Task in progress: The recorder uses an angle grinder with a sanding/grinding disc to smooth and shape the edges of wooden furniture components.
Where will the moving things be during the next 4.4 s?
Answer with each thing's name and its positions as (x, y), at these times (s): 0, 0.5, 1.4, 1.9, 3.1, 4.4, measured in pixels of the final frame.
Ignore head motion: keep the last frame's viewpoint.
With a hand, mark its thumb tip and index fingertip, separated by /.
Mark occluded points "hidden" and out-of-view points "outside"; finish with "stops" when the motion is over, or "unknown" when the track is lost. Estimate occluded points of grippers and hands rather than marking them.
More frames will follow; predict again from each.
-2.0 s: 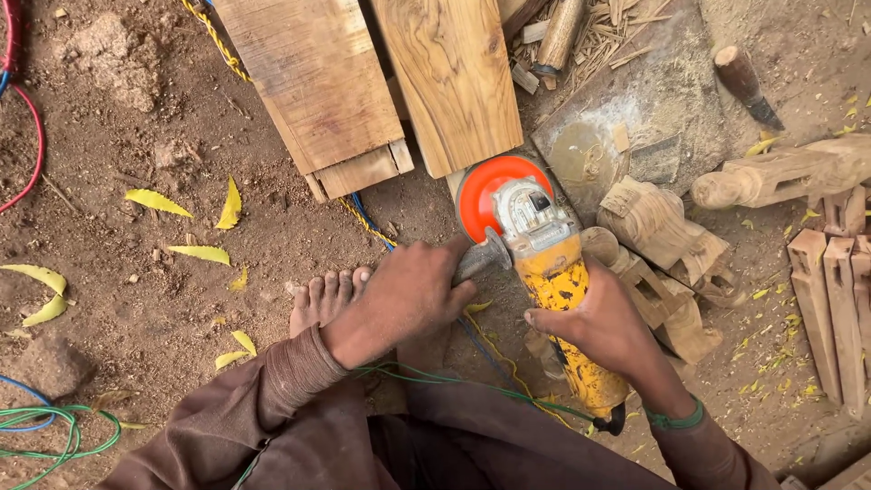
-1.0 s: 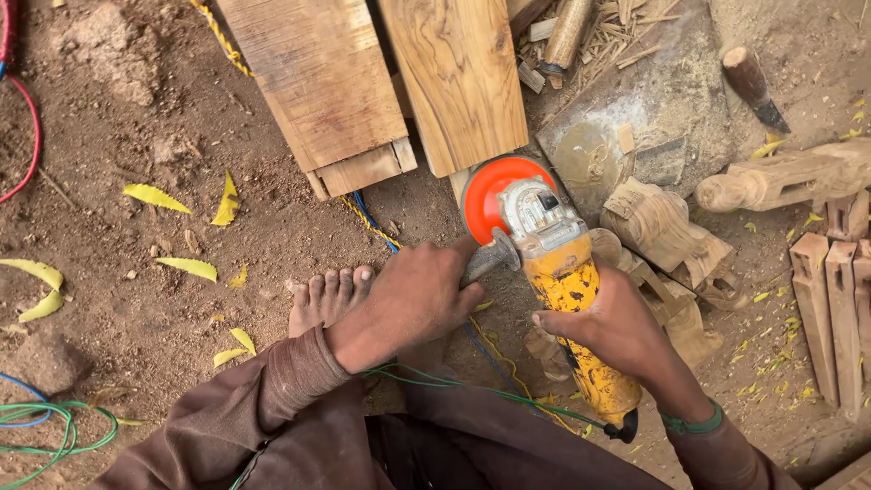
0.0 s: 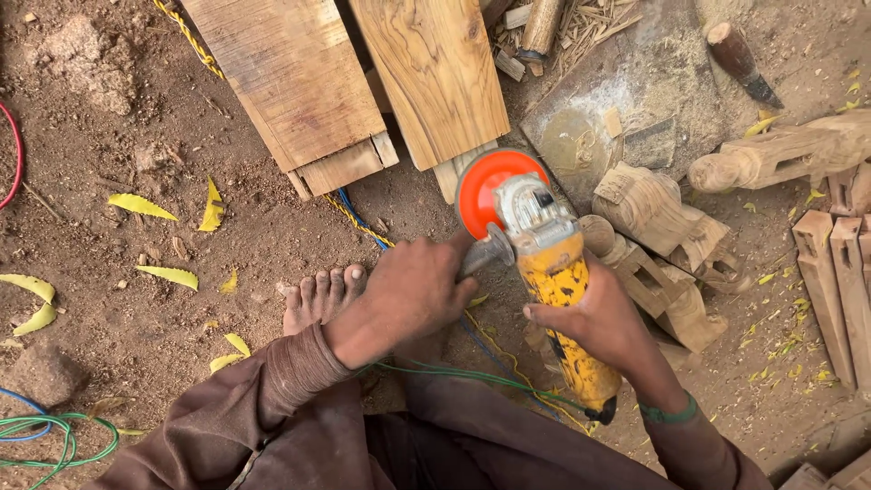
yellow angle grinder with orange disc: (551, 269) (568, 300) (562, 287) (525, 272) (534, 297) (527, 269)
left hand: (475, 286)/(461, 252) (492, 311)/(476, 279) (484, 298)/(471, 262) (450, 291)/(434, 256) (461, 312)/(449, 279) (454, 285)/(440, 252)
right hand: (532, 313)/(542, 273) (545, 339)/(553, 303) (538, 325)/(548, 288) (506, 314)/(521, 271) (510, 337)/(521, 295) (501, 307)/(516, 271)

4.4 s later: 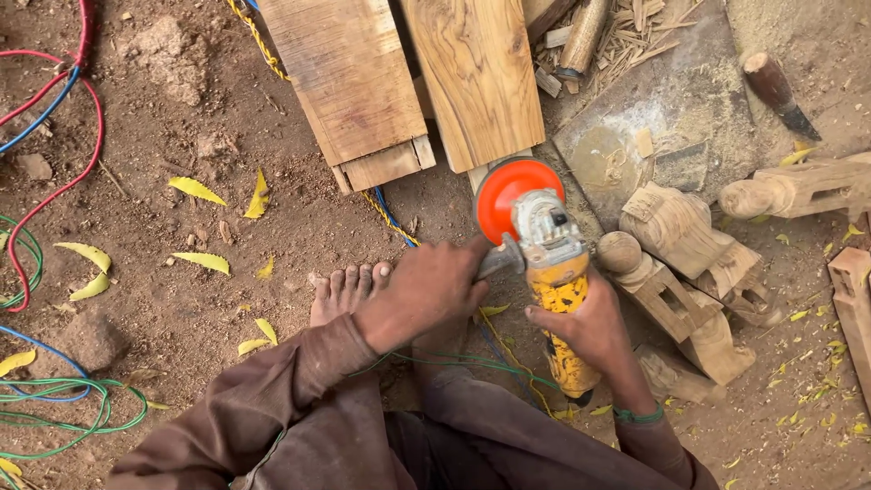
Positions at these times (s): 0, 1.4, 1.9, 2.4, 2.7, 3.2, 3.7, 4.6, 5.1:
yellow angle grinder with orange disc: (555, 276) (524, 286) (571, 307) (563, 281) (547, 281) (563, 275) (640, 293) (695, 298) (685, 240)
golden grained wooden plank with tenon: (475, 84) (475, 84) (475, 84) (475, 84) (475, 84) (475, 84) (475, 84) outside hidden
left hand: (482, 287)/(471, 255) (450, 303)/(441, 264) (497, 315)/(487, 279) (486, 288)/(471, 257) (474, 290)/(456, 260) (491, 281)/(474, 250) (458, 202)/(449, 197) (477, 250)/(504, 244) (259, 240)/(451, 90)
right hand: (528, 312)/(544, 279) (509, 330)/(523, 278) (538, 341)/(555, 308) (530, 316)/(545, 282) (523, 316)/(542, 283) (537, 311)/(556, 277) (594, 324)/(599, 299) (653, 330)/(664, 280) (638, 280)/(649, 226)

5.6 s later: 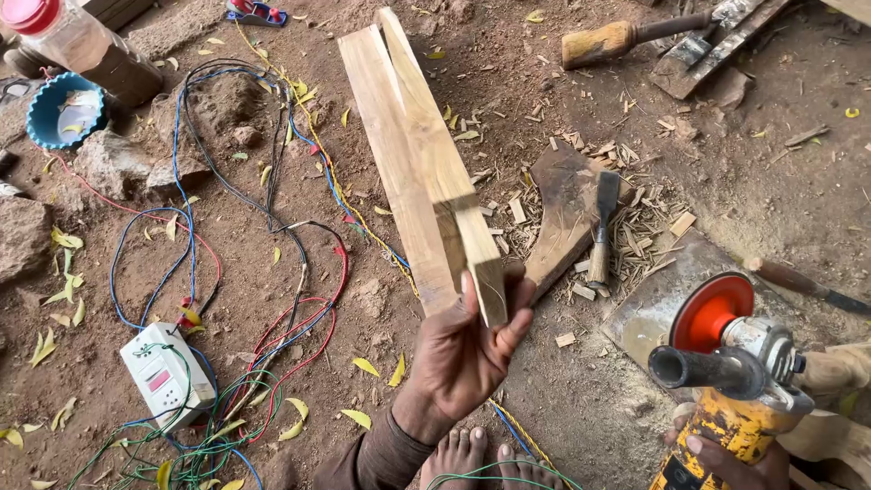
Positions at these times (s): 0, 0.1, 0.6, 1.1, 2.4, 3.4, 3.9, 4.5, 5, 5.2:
yellow angle grinder with orange disc: (735, 406) (722, 391) (700, 418) (679, 445) (622, 412) (623, 433) (706, 445) (679, 419) (632, 448) (614, 434)
golden grained wooden plank with tenon: (430, 150) (431, 158) (535, 267) (512, 272) stops
left hand: (463, 283)/(504, 267) (471, 298)/(504, 281) (581, 430)/(580, 413) (512, 377)/(503, 389) (545, 420)/(533, 408) (549, 434)/(537, 430) outside/(593, 485) outside (522, 427)/(535, 431) (523, 424)/(519, 406)
right hand: (695, 438)/(699, 393) (686, 428)/(690, 385) (589, 380)/(591, 356) (662, 478)/(673, 460) (622, 463)/(618, 436) (620, 484)/(616, 451) (668, 478)/(667, 448) (666, 451)/(655, 416) (613, 479)/(619, 455) (598, 478)/(603, 456)

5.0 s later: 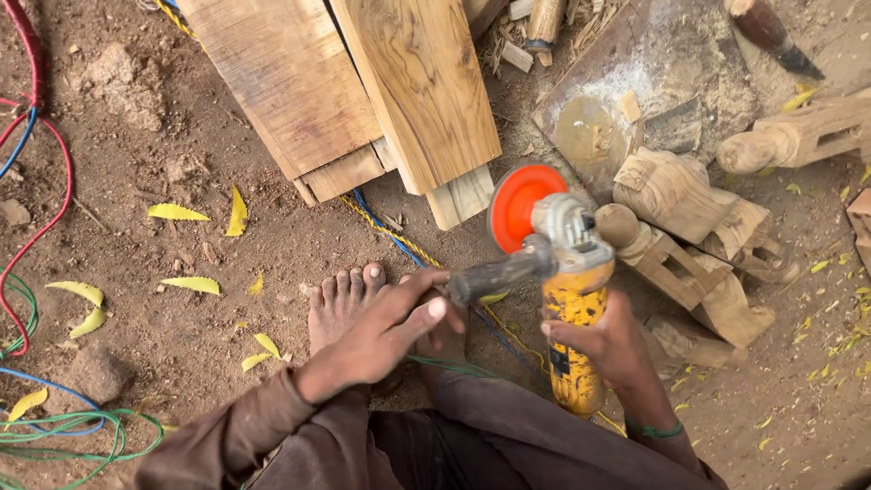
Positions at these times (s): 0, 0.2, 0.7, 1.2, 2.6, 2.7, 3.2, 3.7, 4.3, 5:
yellow angle grinder with orange disc: (574, 289) (562, 288) (559, 279) (561, 286) (633, 275) (634, 276) (614, 264) (611, 271) (623, 270) (608, 267)
golden grained wooden plank with tenon: (418, 95) (418, 95) (418, 95) (418, 95) outside outside outside outside outside outside
left hand: (459, 327)/(470, 308) (456, 311)/(444, 272) (450, 299)/(438, 267) (463, 322)/(448, 281) (426, 251)/(455, 225) (416, 273)/(444, 235) (390, 266)/(451, 239) (293, 316)/(389, 232) (268, 252)/(379, 206) (435, 187)/(431, 181)
right hand: (554, 328)/(558, 294) (539, 330)/(540, 299) (538, 327)/(537, 299) (545, 336)/(539, 297) (603, 310)/(602, 266) (606, 305)/(604, 263) (588, 293)/(591, 246) (587, 301)/(587, 255) (597, 301)/(597, 261) (588, 301)/(580, 252)

